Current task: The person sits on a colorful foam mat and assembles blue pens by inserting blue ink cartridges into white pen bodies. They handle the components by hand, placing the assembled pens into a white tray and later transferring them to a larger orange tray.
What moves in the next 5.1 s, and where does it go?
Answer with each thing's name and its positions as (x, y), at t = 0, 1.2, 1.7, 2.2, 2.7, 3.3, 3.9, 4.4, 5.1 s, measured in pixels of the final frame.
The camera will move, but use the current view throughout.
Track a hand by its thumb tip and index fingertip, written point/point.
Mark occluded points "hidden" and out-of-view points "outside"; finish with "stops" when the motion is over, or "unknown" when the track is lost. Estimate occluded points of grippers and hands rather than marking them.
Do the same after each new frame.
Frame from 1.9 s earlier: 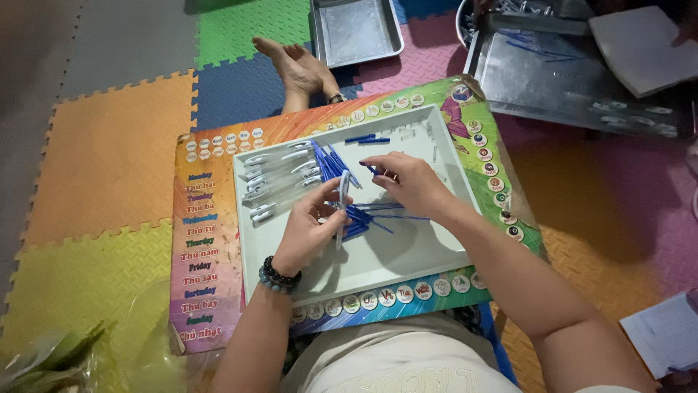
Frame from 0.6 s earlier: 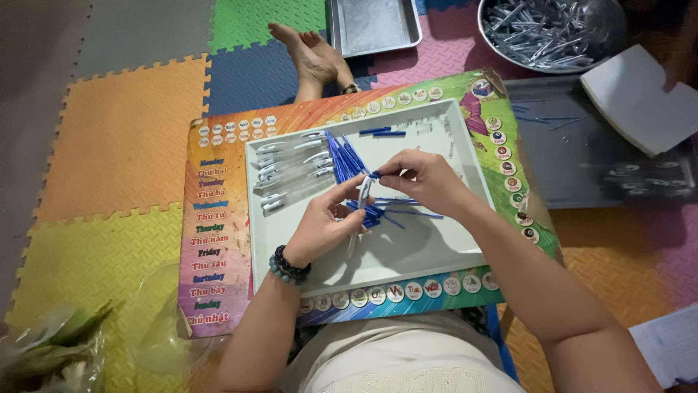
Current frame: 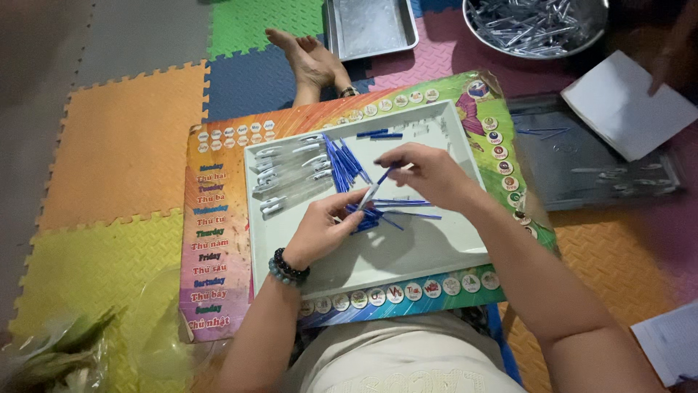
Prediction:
clear pen body with white clip: (361, 207) (364, 200) (351, 190) (351, 199) (361, 207) (347, 196) (343, 197) (339, 192) (358, 200)
thin blue ink cartridge: hidden hidden hidden hidden hidden (394, 209) (385, 193) (398, 173) (401, 173)
left hand: (360, 215)/(369, 187) (362, 209)/(367, 189) (353, 195)/(351, 169) (352, 199)/(345, 166) (364, 211)/(362, 182) (344, 192)/(343, 168) (340, 190)/(335, 167) (339, 187)/(331, 163) (359, 198)/(353, 173)
right hand: (391, 173)/(379, 161) (382, 173)/(379, 177) (390, 165)/(392, 165) (390, 167)/(389, 165) (389, 176)/(385, 169) (397, 214)/(401, 211) (400, 201)/(400, 193) (401, 173)/(401, 165) (372, 190)/(379, 182)

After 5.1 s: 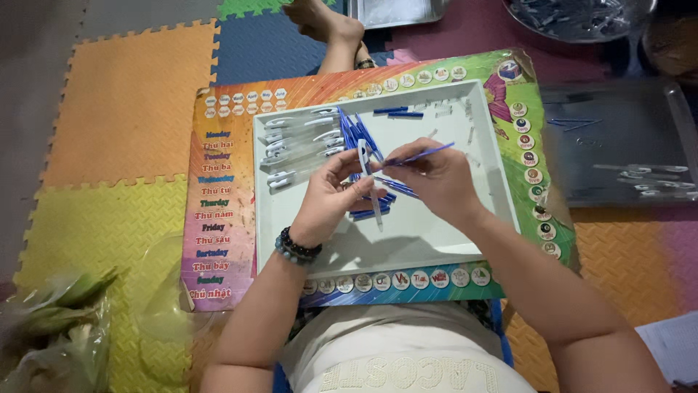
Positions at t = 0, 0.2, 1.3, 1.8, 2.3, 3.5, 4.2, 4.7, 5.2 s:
clear pen body with white clip: (370, 180) (371, 182) (371, 180) (374, 183) (374, 183) (373, 183) (382, 190) (385, 201) (371, 192)
thin blue ink cartridge: (418, 155) (414, 163) (416, 164) (418, 160) (410, 167) (396, 185) (402, 170) stops
left hand: (371, 178)/(366, 151) (375, 178)/(369, 152) (372, 177)/(368, 154) (375, 179)/(372, 153) (376, 180)/(371, 153) (377, 182)/(368, 157) (386, 192)/(384, 165) (391, 204)/(392, 176) (378, 192)/(372, 155)
right hand: (385, 170)/(393, 162) (380, 170)/(389, 164) (383, 162)/(387, 155) (382, 169)/(394, 162) (380, 172)/(392, 169) (372, 178)/(382, 179) (398, 151)/(401, 149) (394, 157)/(396, 165) (408, 159)/(419, 165)

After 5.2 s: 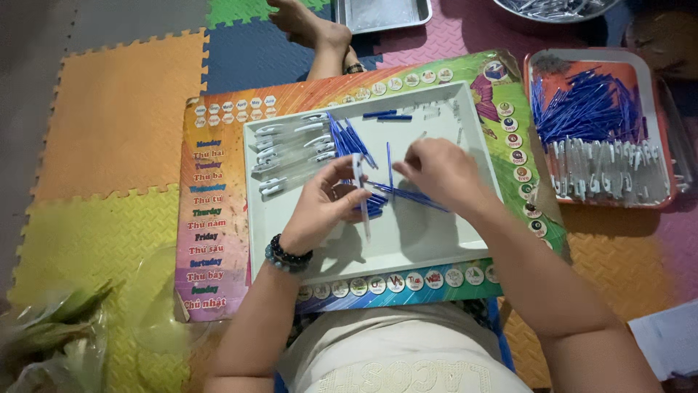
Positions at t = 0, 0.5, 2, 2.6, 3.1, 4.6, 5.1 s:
clear pen body with white clip: (362, 195) (357, 187) (370, 193) (369, 190) (367, 187) (374, 209) (371, 204)
short blue pen insert: hidden hidden hidden hidden hidden (388, 167) (412, 148)
thin blue ink cartridge: (389, 169) (398, 150) (411, 169) (405, 187) (391, 209) (387, 175) (387, 175)
left hand: (369, 194)/(362, 159) (363, 189)/(347, 146) (370, 192)/(359, 147) (368, 188)/(355, 145) (366, 190)/(350, 147) (375, 211)/(377, 172) (373, 213)/(374, 170)
right hand: (398, 161)/(409, 166) (399, 165)/(410, 168) (373, 179)/(386, 172) (368, 183)/(381, 182) (363, 187)/(374, 190) (386, 156)/(389, 164) (413, 127)/(414, 123)

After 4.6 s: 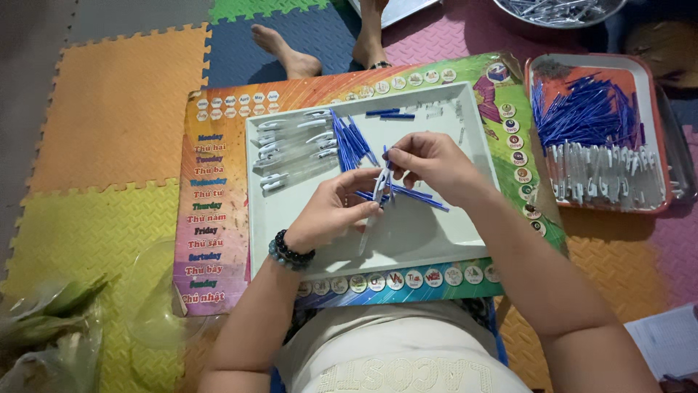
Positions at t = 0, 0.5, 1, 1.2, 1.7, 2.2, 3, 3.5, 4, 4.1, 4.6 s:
white rectangular tray: (374, 182) (374, 182) (374, 182) (374, 182) (378, 181) (470, 133) outside outside outside outside outside
clear pen body with white clip: (374, 207) (371, 203) (329, 202) (320, 219) (651, 131) (651, 131) (651, 131) (651, 131) hidden hidden hidden
short blue pen insert: (388, 166) (413, 148) (410, 161) (410, 161) (410, 161) (410, 161) hidden hidden hidden hidden hidden
left hand: (377, 208)/(380, 169) (375, 210)/(377, 167) (347, 187)/(359, 186) (339, 196)/(346, 190) (258, 188)/(240, 182) (311, 111)/(316, 99) (324, 88)/(316, 78) (308, 95)/(302, 86) (303, 95)/(298, 87) stops
right hand: (389, 153)/(391, 162) (417, 125)/(418, 121) (409, 144)/(400, 138) (422, 146)/(418, 137) (475, 174)/(490, 171) (566, 156)/(551, 152) outside outside outside outside outside

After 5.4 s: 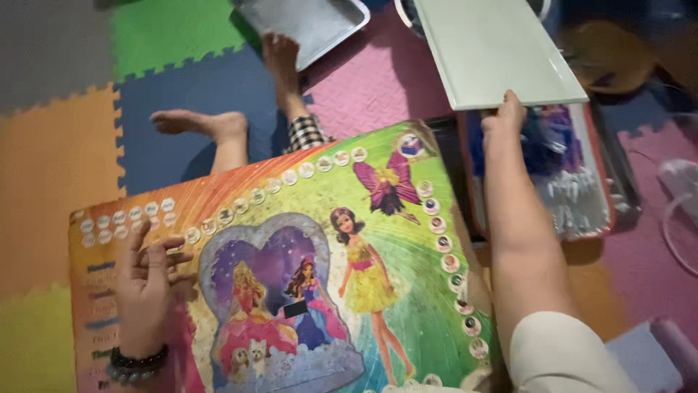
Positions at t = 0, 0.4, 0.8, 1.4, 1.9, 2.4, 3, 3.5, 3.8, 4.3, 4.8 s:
white rectangular tray: (496, 38) (459, 48) stops
orange tray of pen parts: (537, 153) (537, 153) (537, 153) (525, 161) (515, 163) (510, 180) (585, 225) (660, 169) (475, 181) (250, 263) (228, 310)
left hand: (160, 247)/(150, 222) (140, 261)/(125, 236) (160, 241)/(148, 217) (120, 262)/(102, 238) (113, 252)/(93, 229) (108, 257)/(87, 233) (203, 239)/(188, 208) (478, 253)/(463, 223) (317, 252)/(341, 218) (126, 363)/(103, 328) (58, 301)/(86, 299)
right hand: (504, 92)/(511, 88) (484, 101)/(482, 100) (562, 242)/(556, 248) (610, 205)/(603, 201) (588, 202)/(584, 217) (573, 230)/(562, 244) (658, 313)/(630, 320) outside (603, 272)/(574, 267) outside (347, 380)/(333, 366)

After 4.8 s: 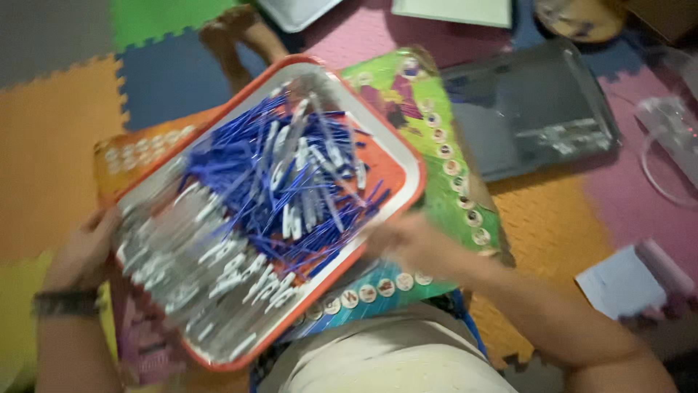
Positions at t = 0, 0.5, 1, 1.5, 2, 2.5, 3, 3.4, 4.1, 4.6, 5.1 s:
orange tray of pen parts: (265, 207) (293, 194) (304, 201) (294, 207) stops
clear pen body with white clip: hidden hidden (257, 178) (257, 178) (263, 174) (277, 213) (298, 215) (280, 217) (270, 219) (301, 232) (307, 239)
blue ink cartridge: hidden hidden hidden hidden hidden hidden hidden hidden (344, 213) (351, 127) (325, 159)
left hand: (113, 197)/(132, 208) (128, 159)/(127, 159) (141, 138)/(144, 130) (175, 205)/(174, 198) (242, 183)/(237, 177) (277, 200)/(273, 181) (304, 218)/(302, 193) (277, 207)/(270, 174) (246, 199)/(243, 164) (295, 216)/(302, 185) (304, 224)/(313, 194)
right hand: (377, 252)/(364, 242) (426, 186)/(428, 151) (440, 210)/(443, 191) (280, 202)/(284, 207) (278, 197)/(272, 185) (311, 153)/(314, 142) (303, 187)/(307, 174) (324, 153)/(320, 138) (350, 220)/(335, 215) (353, 120)/(359, 109) (323, 157)/(334, 122)

